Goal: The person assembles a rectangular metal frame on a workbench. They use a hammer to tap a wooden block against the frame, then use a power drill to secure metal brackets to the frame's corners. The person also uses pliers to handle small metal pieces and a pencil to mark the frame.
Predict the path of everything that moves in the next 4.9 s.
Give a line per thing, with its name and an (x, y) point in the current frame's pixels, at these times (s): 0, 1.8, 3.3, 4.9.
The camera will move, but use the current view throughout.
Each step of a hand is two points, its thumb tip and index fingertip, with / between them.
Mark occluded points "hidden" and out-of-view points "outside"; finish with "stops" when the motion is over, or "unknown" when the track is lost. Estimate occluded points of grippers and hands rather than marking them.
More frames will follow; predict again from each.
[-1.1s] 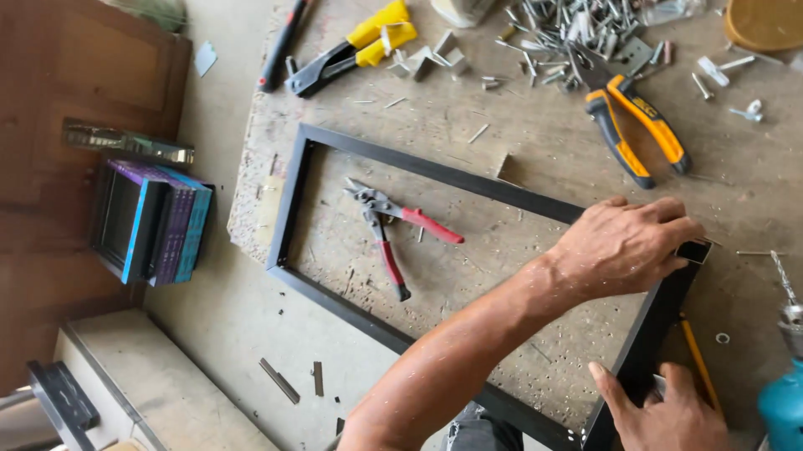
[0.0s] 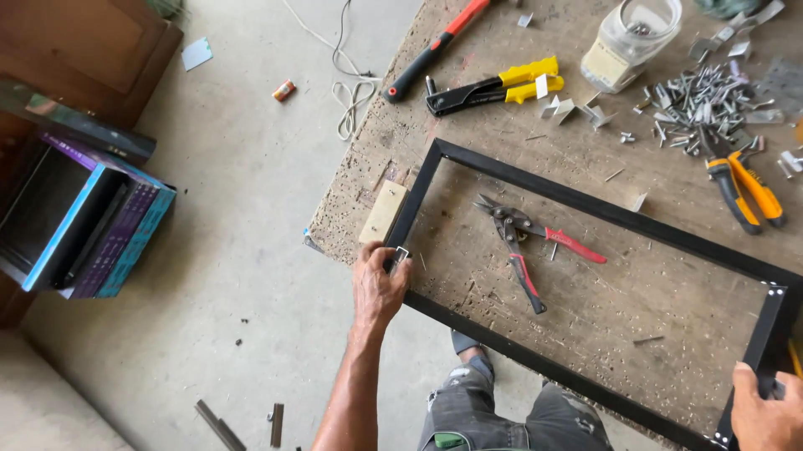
black rectangular metal frame: (413, 204) (478, 270) (509, 236) (409, 244)
short black square tube piece: (397, 259) hidden outside (557, 421)
right hand: (744, 367)/(765, 380) (483, 301)/(495, 287) outside unknown

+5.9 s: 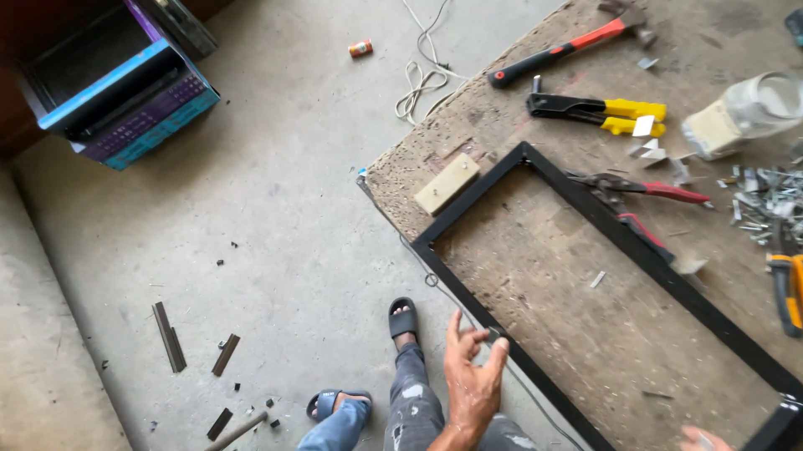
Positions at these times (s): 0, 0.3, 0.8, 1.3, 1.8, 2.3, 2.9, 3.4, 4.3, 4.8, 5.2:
short black square tube piece: (492, 336) (411, 284) (408, 262) (407, 264) (401, 263) (402, 264) (394, 257) (389, 250) (391, 239) (409, 233) (414, 236)
small silver angle bracket: hidden hidden (413, 239) (416, 240) (417, 241) (418, 244) (414, 242) (414, 238) (425, 244) (453, 240) (458, 227)
left hand: (503, 344)/(494, 339) (414, 289)/(414, 282) (412, 264)/(406, 253) (411, 259)/(412, 259) (401, 262)/(405, 260) (401, 262)/(406, 263) (394, 256)/(398, 256) (393, 253)/(386, 247) (396, 242)/(386, 233) (416, 237)/(402, 227) (420, 240)/(408, 230)
right hand: (704, 437)/(690, 421) (466, 282)/(462, 266) (418, 241)/(412, 226) (424, 238)/(424, 231) (416, 246)/(423, 235) (417, 246)/(422, 237) (413, 244)/(421, 235) (407, 248)/(423, 230) (420, 247)/(426, 239) (450, 239)/(455, 231) (452, 231)/(455, 224)

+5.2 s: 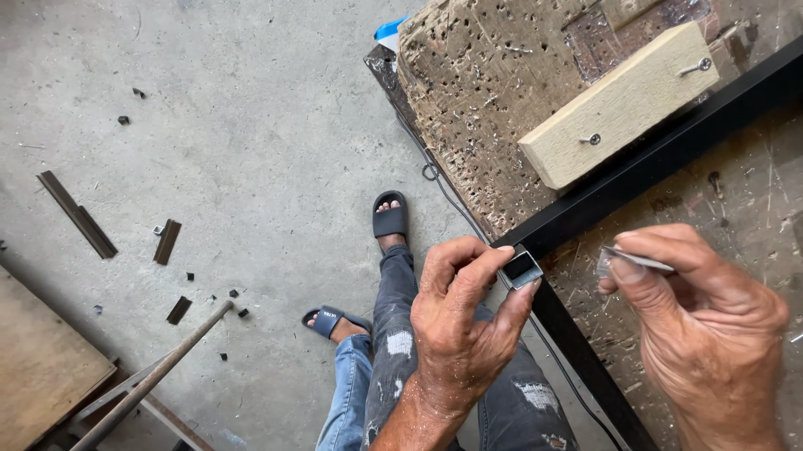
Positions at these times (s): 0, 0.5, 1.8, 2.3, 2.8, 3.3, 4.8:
small silver angle bracket: (631, 261) (629, 263) (609, 281) (608, 273) (614, 278) stops
left hand: (531, 278)/(506, 250) (532, 278)/(503, 254) (529, 276)/(506, 247) (520, 278)/(502, 249) (525, 273)/(492, 238) (525, 279)/(495, 258) (517, 277)/(495, 250)
right hand: (609, 262)/(620, 247) (614, 272)/(618, 240) (548, 277)/(522, 233) (546, 281)/(531, 225) (548, 278)/(525, 238) (553, 273)/(526, 233) (549, 271)/(524, 231)

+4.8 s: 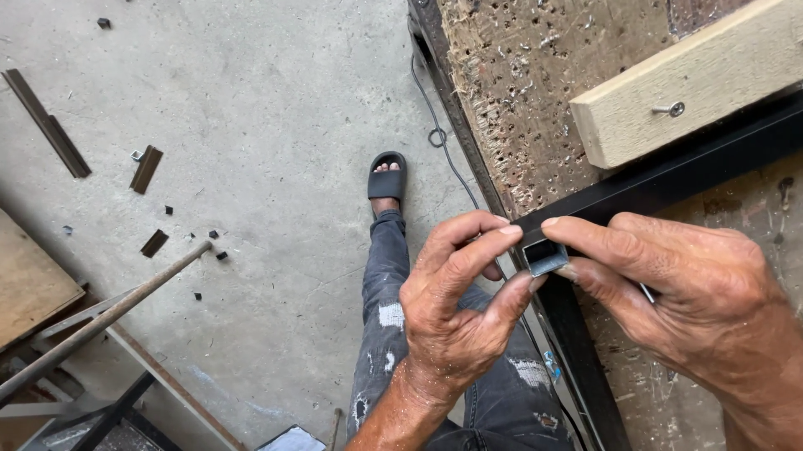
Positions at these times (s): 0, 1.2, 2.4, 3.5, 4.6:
short black square tube piece: (543, 256) (643, 252) stops
small silver angle bracket: (647, 293) (712, 333) (540, 254) (527, 256) (523, 253)
left hand: (533, 272)/(514, 236) (556, 342)/(543, 327) (533, 298)/(524, 215) (486, 238)/(554, 216) (489, 224)/(544, 222)
right hand: (568, 269)/(550, 219) (734, 339)/(706, 300) (552, 281)/(592, 242) (524, 262)/(546, 256) (520, 254)/(542, 246)

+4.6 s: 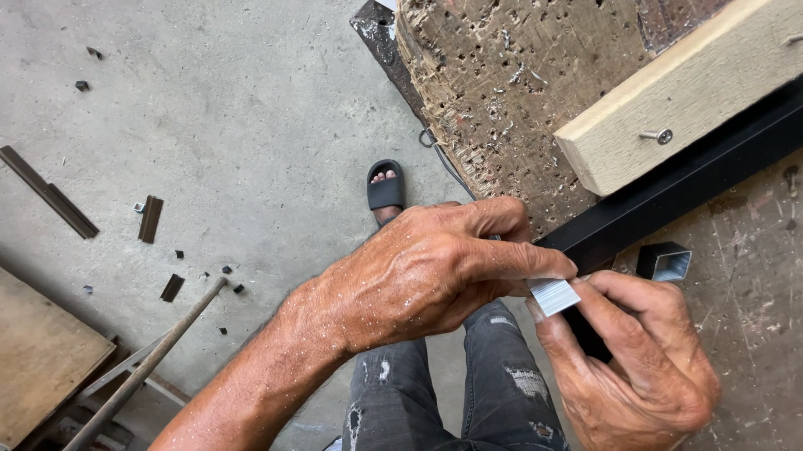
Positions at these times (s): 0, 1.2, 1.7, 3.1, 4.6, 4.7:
small silver angle bracket: (553, 294) (559, 295) (557, 290) (568, 287) (571, 281) (570, 281)
left hand: (514, 272)/(572, 267) (532, 274)/(571, 266) (537, 298)/(544, 234) (548, 296)/(531, 266) (549, 297)/(534, 257) (548, 295)/(533, 256)
right hand: (549, 290)/(570, 283) (559, 280)/(585, 278) (561, 278)/(583, 280) (568, 278)/(588, 287) stops

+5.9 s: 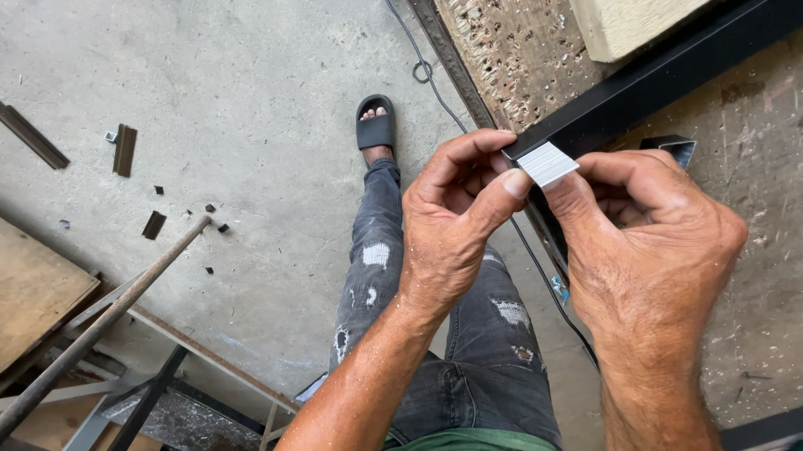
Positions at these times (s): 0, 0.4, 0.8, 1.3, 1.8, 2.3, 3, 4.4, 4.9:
left hand: (521, 179)/(510, 140) (520, 187)/(507, 140) (523, 186)/(508, 140) (524, 185)/(506, 141) (525, 184)/(508, 141) (523, 183)/(507, 142) (523, 186)/(509, 141) (536, 162)/(535, 154) (536, 165)/(537, 158)
right hand: (543, 156)/(568, 168) (544, 156)/(567, 167) (546, 156)/(568, 166) (549, 156)/(569, 167) (552, 157)/(569, 168) (555, 152)/(574, 166) (556, 154)/(573, 167) (564, 170)/(576, 177) (565, 171)/(577, 175)

